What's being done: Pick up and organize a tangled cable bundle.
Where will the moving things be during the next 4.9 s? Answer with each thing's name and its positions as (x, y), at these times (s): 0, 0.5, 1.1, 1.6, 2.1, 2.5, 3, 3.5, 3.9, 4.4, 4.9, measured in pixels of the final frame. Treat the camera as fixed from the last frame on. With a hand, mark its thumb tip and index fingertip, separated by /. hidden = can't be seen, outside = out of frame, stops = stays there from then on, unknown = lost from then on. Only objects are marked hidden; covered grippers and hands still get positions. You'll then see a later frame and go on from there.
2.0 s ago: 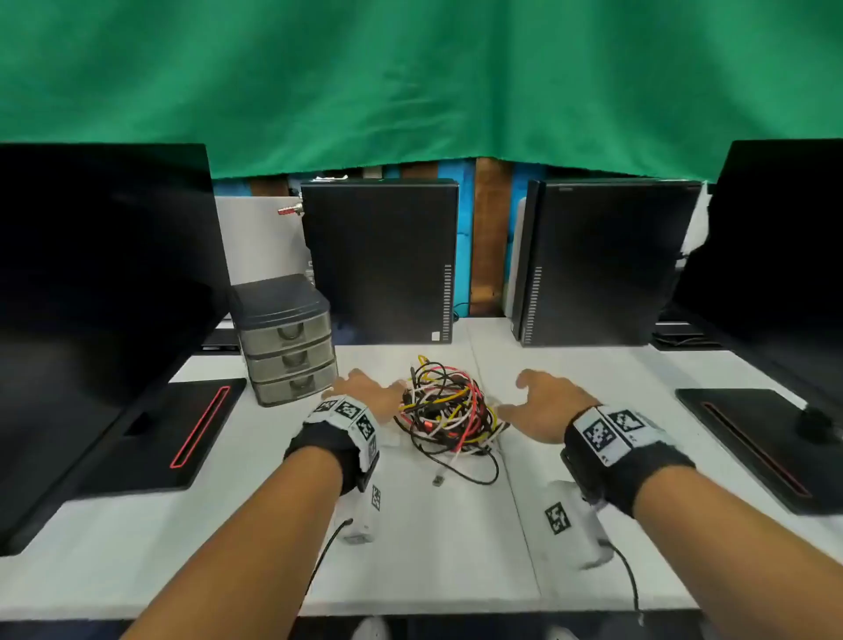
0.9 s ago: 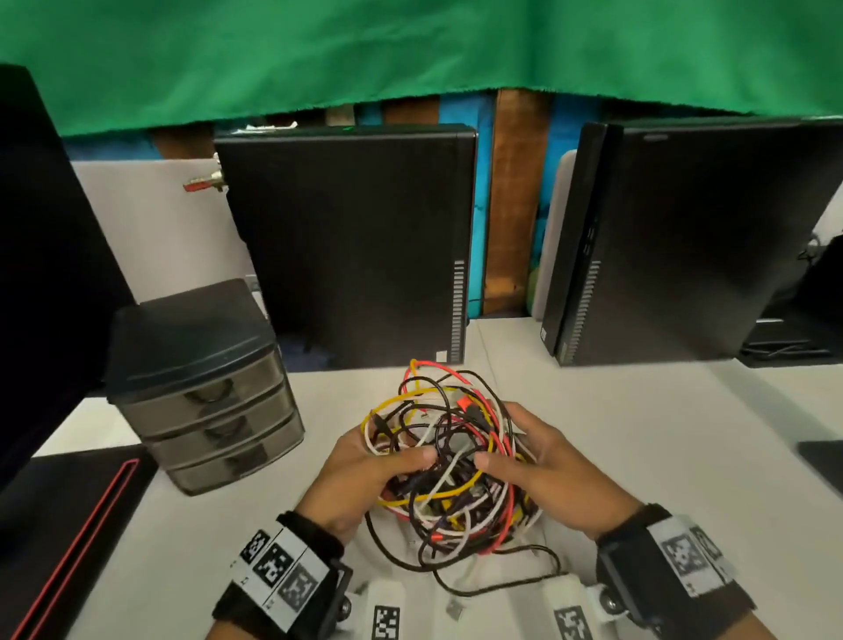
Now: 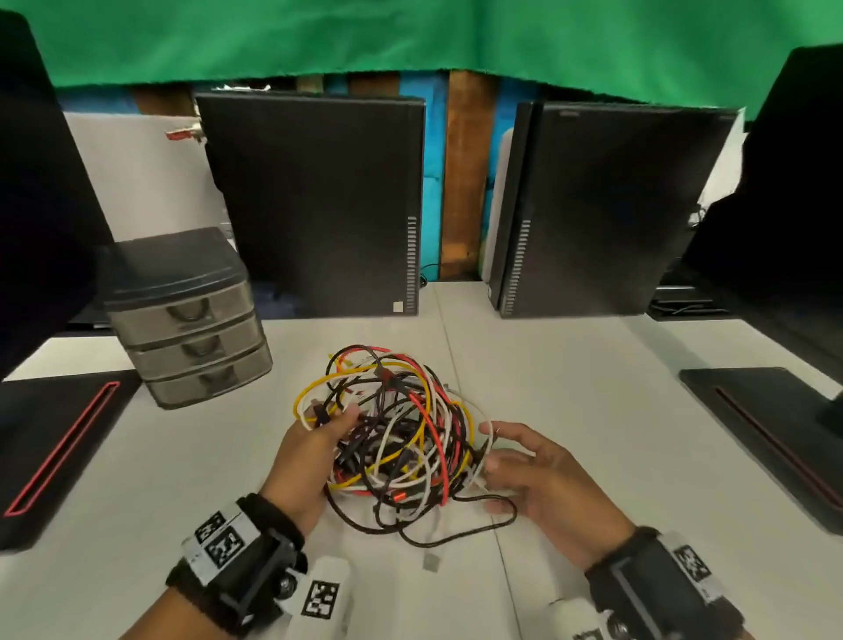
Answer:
tangled multicolored cable bundle: (395, 439) (408, 411) (389, 394) (383, 433) (382, 439) (392, 435) (417, 451) (457, 447) (443, 421) (416, 455) (470, 454)
left hand: (358, 405)/(366, 396) (356, 380)/(388, 377) (315, 347)/(370, 346) (316, 361)/(374, 356) (329, 423)/(364, 389) (368, 393)/(374, 385) (410, 400)/(411, 397) (431, 403)/(444, 412) (436, 397)/(437, 398) (359, 545)/(367, 386) (409, 551)/(424, 467)
right hand: (481, 476)/(474, 435) (510, 447)/(510, 412) (522, 427)/(504, 434) (471, 482)/(484, 468) (482, 470)/(463, 438) (507, 433)/(479, 436) (495, 444)/(494, 428) (576, 379)/(559, 391) (561, 402)/(547, 395) (506, 463)/(495, 460) (546, 448)/(533, 446)

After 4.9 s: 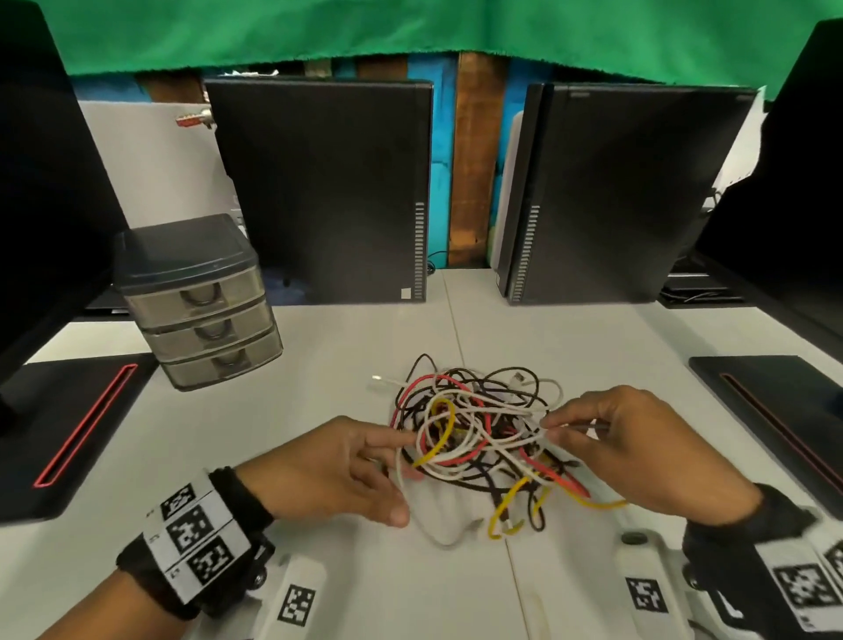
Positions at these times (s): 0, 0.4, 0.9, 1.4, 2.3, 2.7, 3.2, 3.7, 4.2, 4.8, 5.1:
tangled multicolored cable bundle: (474, 435) (474, 445) (476, 436) (472, 443) (490, 394) (527, 438) (531, 448) (540, 448) (534, 452) (534, 459) (521, 455)
left hand: (413, 526)/(429, 448) (432, 466)/(449, 385) (447, 465)/(404, 428) (453, 458)/(430, 430) (435, 393)/(437, 383) (456, 424)/(479, 408) (481, 439)/(483, 421) (471, 448)/(493, 430) (492, 440)/(486, 421) (504, 437)/(498, 420) (491, 433)/(483, 411)
right hand: (550, 430)/(537, 429) (531, 462)/(526, 464) (549, 443)/(545, 447) (522, 454)/(511, 466) (599, 374)/(588, 378) (576, 392)/(561, 388) (565, 409)/(545, 412) (565, 417)/(548, 422) (577, 376)/(571, 394) (574, 380)/(566, 393) (627, 345)/(620, 357)

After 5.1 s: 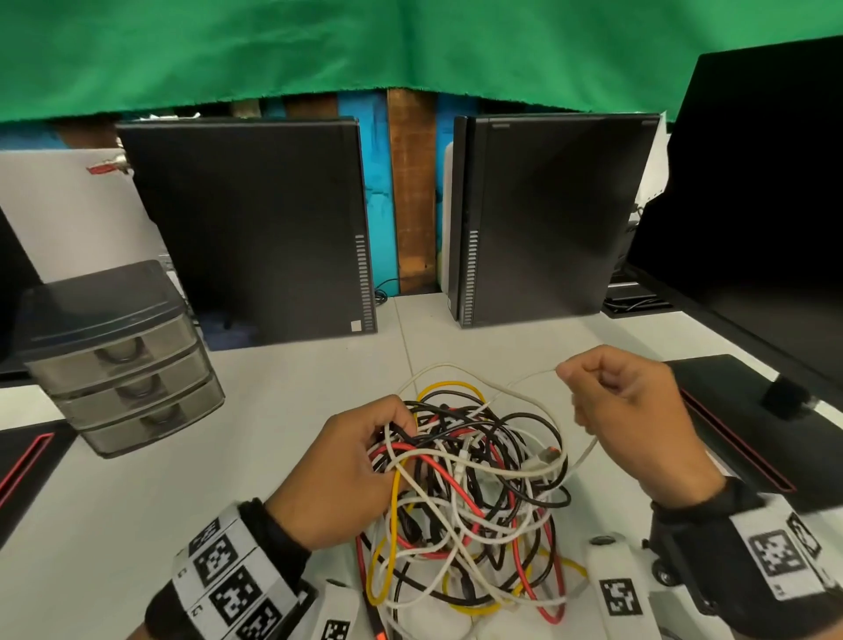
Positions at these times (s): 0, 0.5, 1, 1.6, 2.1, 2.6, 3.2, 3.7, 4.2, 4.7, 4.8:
tangled multicolored cable bundle: (465, 495) (471, 512) (423, 465) (413, 460) (446, 483) (463, 491) (445, 484) (445, 480) (415, 469) (411, 473) (411, 480)
thin white cable: (569, 372) (574, 415) (642, 349) (572, 384) hidden hidden (576, 386) (580, 381) (529, 397) (543, 406) (544, 409)
left hand: (435, 473)/(422, 452) (448, 478)/(434, 461) (390, 446)/(372, 433) (376, 444)/(357, 430) (409, 470)/(390, 449) (442, 468)/(427, 449) (402, 455)/(396, 442) (401, 452)/(398, 440) (382, 447)/(372, 433) (381, 455)/(364, 439) (374, 457)/(361, 444)
right hand: (563, 366)/(557, 379) (533, 400)/(526, 409) (664, 323)/(657, 332) (578, 395)/(572, 373) (492, 419)/(478, 427) (491, 444)/(486, 444) (573, 350)/(575, 361) (582, 352)/(580, 364) (524, 395)/(516, 414) (539, 387)/(522, 392) (537, 384)/(520, 372)

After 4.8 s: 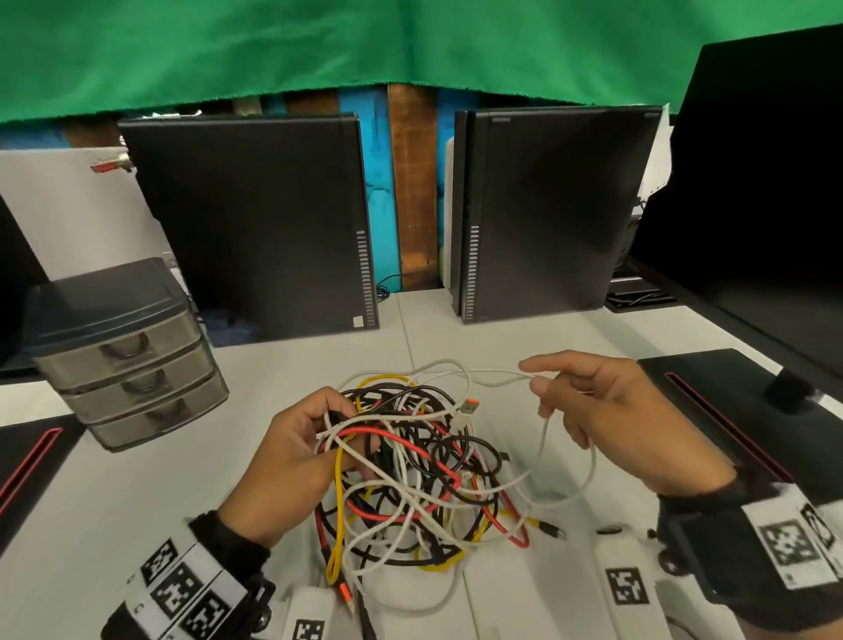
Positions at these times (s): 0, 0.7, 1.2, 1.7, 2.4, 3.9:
tangled multicolored cable bundle: (411, 472) (398, 470) (378, 430) (385, 427) (373, 437) (383, 450)
thin white cable: (543, 402) (520, 402) (506, 353) (508, 394) (594, 319) (548, 407)
left hand: (374, 450)/(362, 437) (373, 445)/(355, 430) (322, 406)/(315, 405) (330, 404)/(320, 407) (329, 405)/(316, 405) (337, 411)/(335, 404)
right hand: (536, 377)/(519, 366) (491, 424)/(499, 428) (533, 375)/(549, 411) (482, 449)/(469, 420) (615, 327)/(588, 362) (565, 412)/(551, 418)

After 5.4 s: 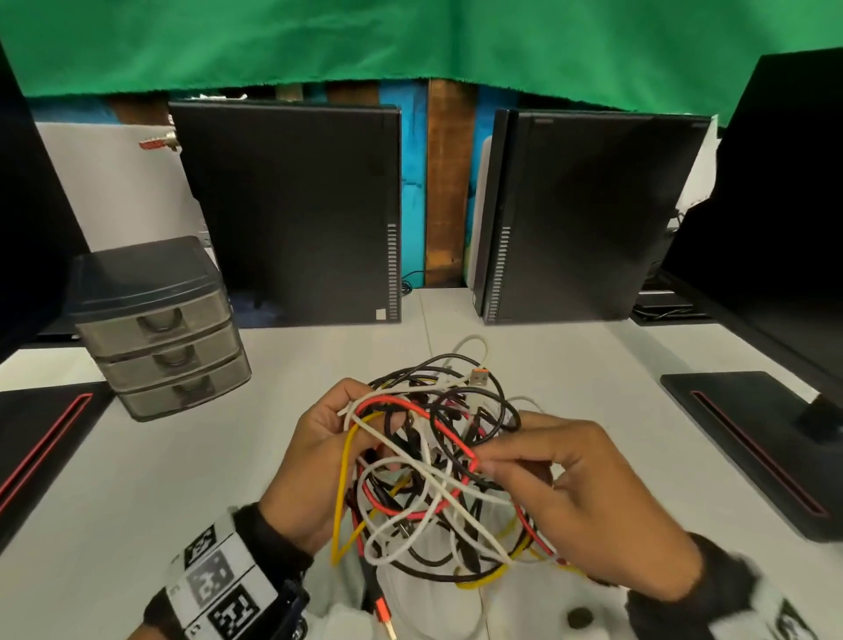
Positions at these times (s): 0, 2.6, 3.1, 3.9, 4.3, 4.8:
tangled multicolored cable bundle: (432, 472) hidden hidden (368, 435) (360, 447) (360, 452)
thin white cable: hidden hidden (627, 430) (558, 479) (539, 320) (525, 387)
right hand: (483, 466)/(463, 462) (466, 514)/(445, 441) (711, 309)/(687, 326) (561, 388)/(546, 404) (537, 240)/(531, 255) (487, 332)/(470, 335)

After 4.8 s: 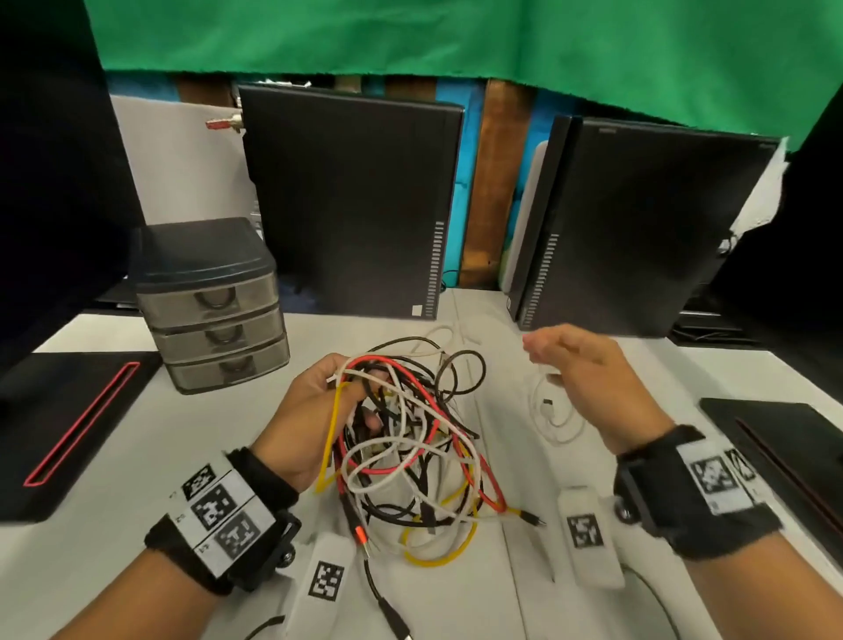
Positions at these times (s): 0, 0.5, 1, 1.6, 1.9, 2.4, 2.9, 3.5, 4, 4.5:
tangled multicolored cable bundle: (406, 446) (435, 455) (440, 453) (393, 415) (385, 417) (387, 409) (396, 410) (425, 414) (448, 411) (467, 418)
left hand: (381, 373)/(377, 373) (408, 380)/(409, 383) (410, 386)/(418, 376) (349, 365)/(366, 352) (340, 359)/(339, 364) (345, 357)/(379, 338) (363, 358)/(398, 359) (406, 381)/(411, 347) (425, 401)/(435, 365) (450, 407)/(478, 402)
right hand: (540, 338)/(522, 340) (491, 501)/(470, 429) (517, 420)/(506, 425) (506, 436)/(487, 423) (501, 461)/(491, 434) (496, 448)/(490, 441) (479, 460)/(479, 447) (470, 475)/(489, 482) (472, 471)/(478, 473) (478, 460)/(480, 455)

